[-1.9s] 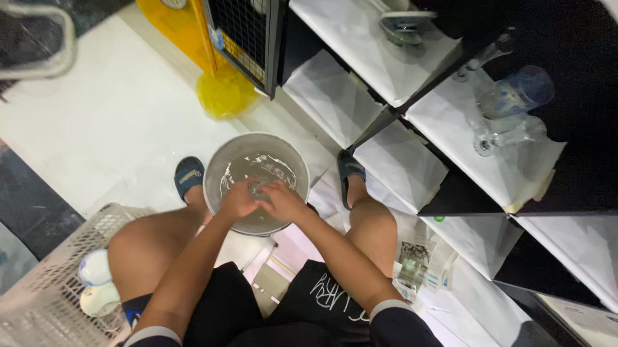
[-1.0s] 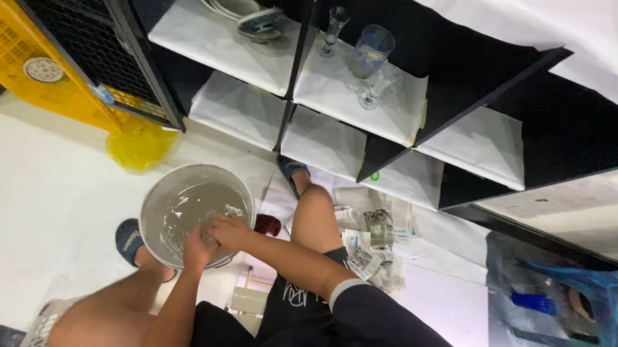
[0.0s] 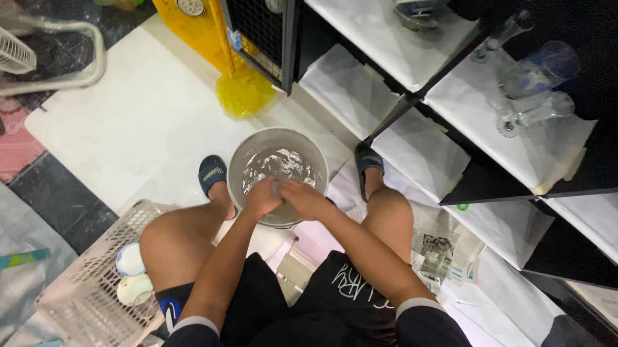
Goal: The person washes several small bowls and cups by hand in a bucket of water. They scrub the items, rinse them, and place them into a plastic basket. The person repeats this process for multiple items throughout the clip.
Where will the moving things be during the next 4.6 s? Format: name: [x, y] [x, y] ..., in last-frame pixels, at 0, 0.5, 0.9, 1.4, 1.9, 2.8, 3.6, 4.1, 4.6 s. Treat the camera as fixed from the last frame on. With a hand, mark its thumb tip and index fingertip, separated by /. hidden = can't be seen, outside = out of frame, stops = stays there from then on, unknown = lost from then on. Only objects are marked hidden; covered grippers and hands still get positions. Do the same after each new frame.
small clear glass cup: [276, 189] [274, 183] [283, 195] [286, 190] [282, 175] [272, 176] [279, 175] [201, 245] [109, 327]
left hand: [284, 202]/[275, 178] [281, 194]/[261, 175] [281, 192]/[283, 191] [292, 179]/[286, 183] [289, 181]/[273, 168] [276, 200]/[270, 179] [278, 184]/[277, 175] unknown
right hand: [293, 206]/[280, 191] [292, 206]/[281, 182] [291, 205]/[277, 183] [296, 203]/[287, 183] [296, 201]/[291, 186] [303, 189]/[300, 173] [291, 178]/[289, 164] [289, 205]/[280, 183] [256, 199]/[244, 181]

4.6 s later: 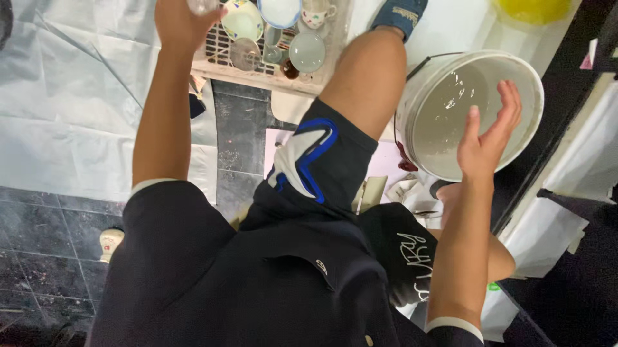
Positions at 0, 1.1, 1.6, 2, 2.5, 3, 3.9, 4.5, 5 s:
small clear glass cup: [203, 6] [250, 60] stops
small white ceramic bowl: hidden hidden outside outside outside outside [569, 140] [445, 99] [461, 122]
left hand: [222, 13]/outside outside [529, 126]/[549, 99] [460, 174]/[469, 163] [465, 177]/[476, 164] [461, 169]/[473, 156] [560, 123]/[558, 117] [469, 148]/[465, 138] [485, 106]/[487, 95]
right hand: [474, 110]/[503, 84] [441, 142]/[463, 127] [508, 170]/[531, 157] outside outside outside [566, 164]/[608, 167] [453, 101]/[453, 101] [451, 123]/[449, 119]

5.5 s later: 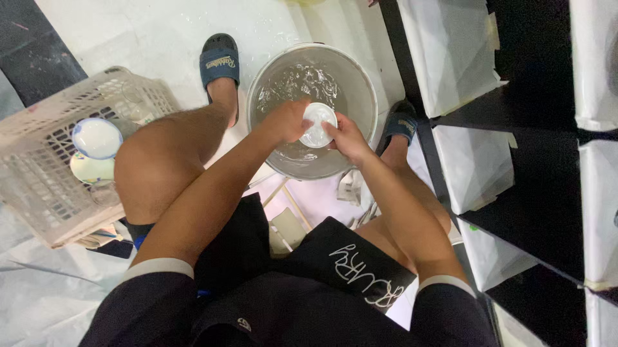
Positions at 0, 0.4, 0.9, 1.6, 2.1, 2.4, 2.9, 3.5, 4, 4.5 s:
small white ceramic bowl: [317, 125] [315, 119] [324, 128] [313, 144] [306, 130] [316, 106] [320, 108] [317, 102] [316, 119] [310, 107]
left hand: [313, 122]/[309, 110] [310, 117]/[309, 101] [312, 142]/[316, 126] [304, 131]/[307, 128] [302, 121]/[303, 103] [310, 105]/[312, 98] [313, 107]/[313, 95] [306, 125]/[300, 109] [309, 115]/[302, 106] [293, 97]/[296, 67]
right hand: [323, 124]/[321, 119] [325, 116]/[321, 117] [327, 131]/[321, 123] [322, 138]/[314, 130] [316, 125]/[310, 117] [328, 99]/[325, 91] [332, 98]/[324, 97] [327, 102]/[324, 89] [323, 116]/[322, 110] [316, 105]/[314, 95]

